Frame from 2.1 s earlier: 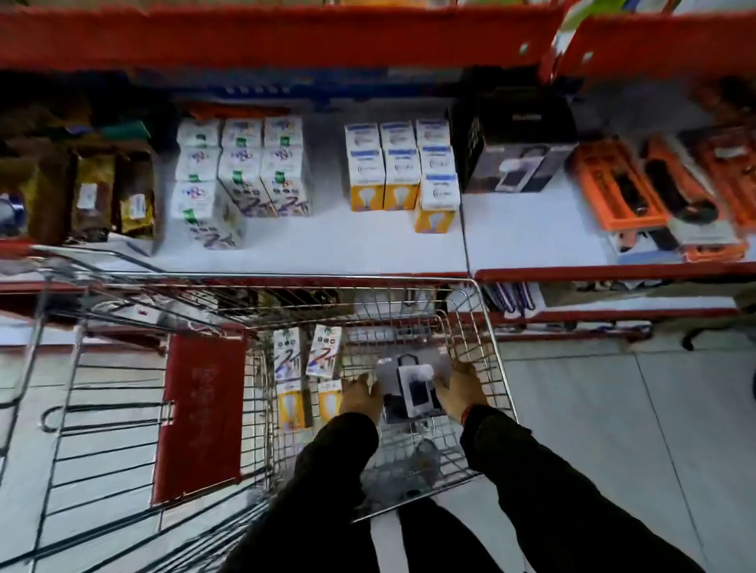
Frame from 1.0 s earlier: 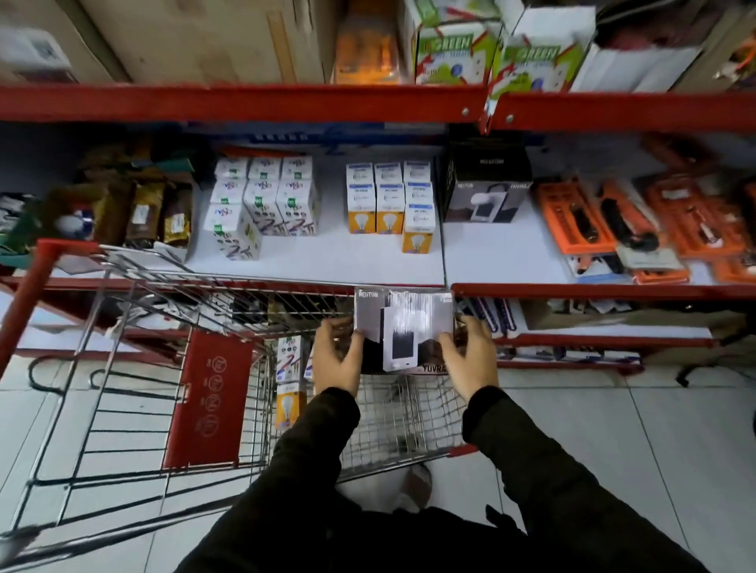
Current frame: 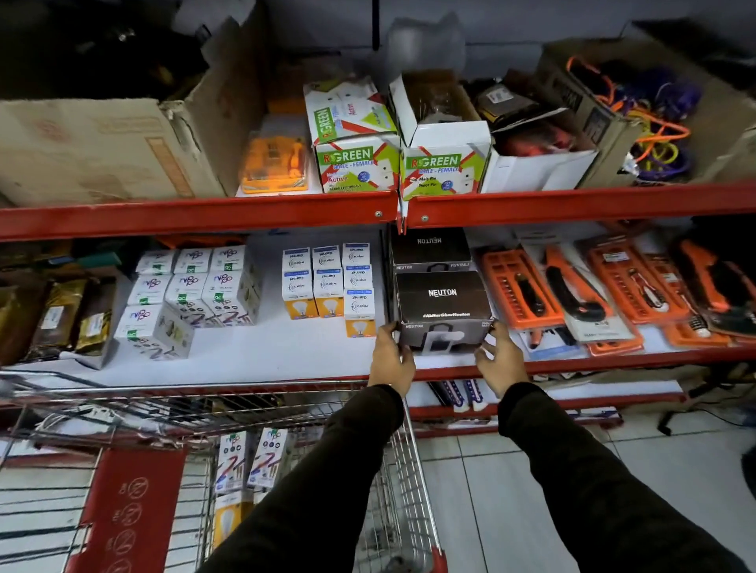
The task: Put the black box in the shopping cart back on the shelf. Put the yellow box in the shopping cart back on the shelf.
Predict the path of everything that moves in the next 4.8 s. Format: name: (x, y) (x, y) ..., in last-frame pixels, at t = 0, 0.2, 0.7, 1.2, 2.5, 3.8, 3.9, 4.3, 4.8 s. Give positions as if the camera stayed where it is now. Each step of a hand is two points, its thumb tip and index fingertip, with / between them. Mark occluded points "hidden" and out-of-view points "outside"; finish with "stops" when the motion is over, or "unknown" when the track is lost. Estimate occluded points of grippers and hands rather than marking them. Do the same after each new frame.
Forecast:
yellow and white bulb box: (229, 517) (229, 517) (229, 517) (229, 517) (216, 499) (280, 334) (284, 335) (293, 329) (298, 321)
yellow and white bulb box: (255, 517) (255, 517) (255, 517) (255, 517) (270, 487) (324, 334) (326, 333) (328, 331) (329, 324)
left hand: (403, 350)/(397, 326) (409, 357)/(401, 327) (373, 379)/(372, 358) (243, 488)/(234, 477) (229, 510)/(199, 506) (293, 353)/(262, 343) (296, 356)/(266, 345) (289, 349)/(270, 341) (284, 350)/(270, 341)
right hand: (481, 354)/(484, 323) (478, 355)/(483, 321) (449, 379)/(454, 363) (294, 495)/(309, 479) (250, 507)/(274, 518) (304, 350)/(342, 333) (309, 352)/(343, 334) (326, 355)/(349, 339) (321, 351)/(336, 350)

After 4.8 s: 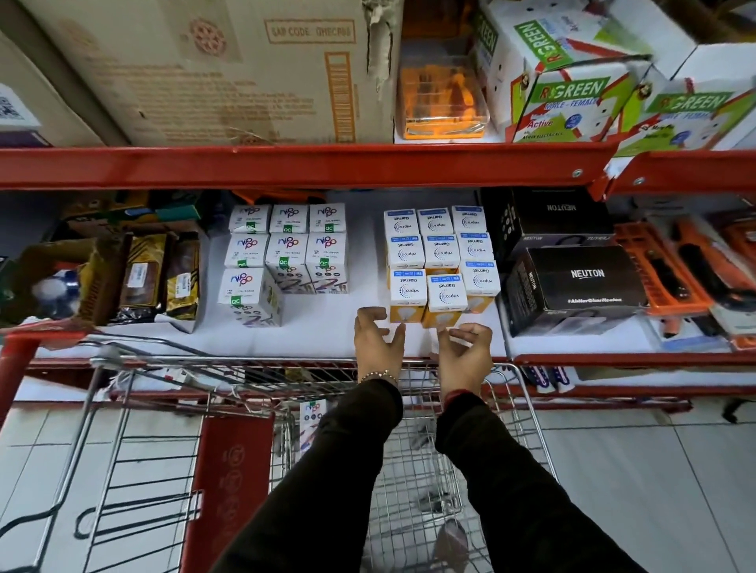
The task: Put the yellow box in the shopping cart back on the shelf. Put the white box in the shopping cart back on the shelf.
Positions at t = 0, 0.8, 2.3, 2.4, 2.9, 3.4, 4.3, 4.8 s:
white bulb box with colorful logo: (312, 423) (312, 419) (264, 362) (266, 360) (277, 316) (294, 311) (291, 318) (288, 313)
white bulb box with colorful logo: hidden (348, 422) (343, 355) (340, 343) (345, 305) (341, 308) (329, 311) (330, 305)
left hand: (400, 326)/(382, 315) (321, 426)/(284, 420) (290, 389)/(240, 387) (291, 385)/(241, 382) (302, 344)/(255, 333) (314, 344)/(268, 330) (267, 330)/(278, 329) (259, 316)/(282, 309)
right hand: (442, 330)/(460, 330) (331, 427)/(374, 424) (322, 389)/(376, 357) (320, 372)/(370, 341) (327, 341)/(375, 312) (322, 341)/(366, 313) (364, 311)/(351, 320) (359, 298)/(347, 319)

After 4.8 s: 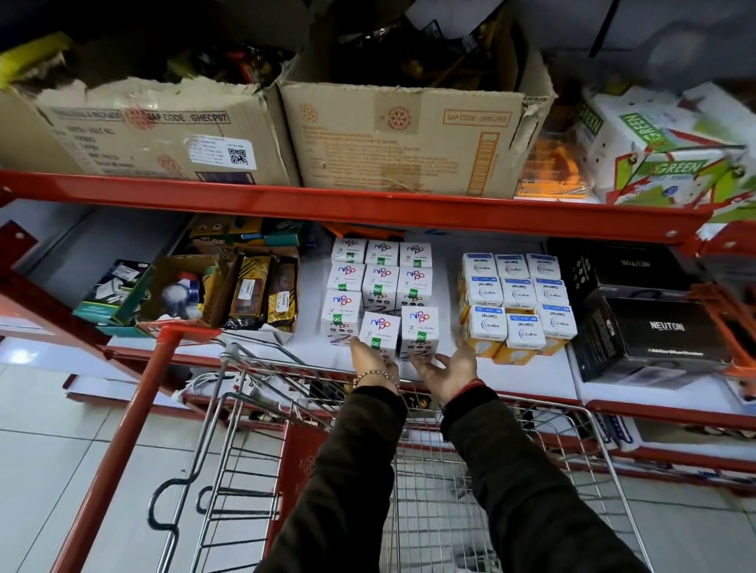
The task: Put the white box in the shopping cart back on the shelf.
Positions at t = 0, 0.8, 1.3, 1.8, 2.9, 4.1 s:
black Neuton box: (651, 340) (651, 340) (651, 340) (651, 340) (651, 340) (612, 330)
white bulb box with colorful logo: (379, 334) (378, 318) stops
left hand: (360, 334)/(373, 331) (360, 317)/(368, 326) (359, 315)/(370, 324) (433, 345)/(445, 355) (470, 320)/(474, 338) (614, 330)/(608, 343)
right hand: (448, 327)/(431, 345) (447, 321)/(430, 333) (443, 320)/(423, 336) (538, 369)/(518, 366) (552, 351)/(533, 353) (740, 361)/(712, 357)

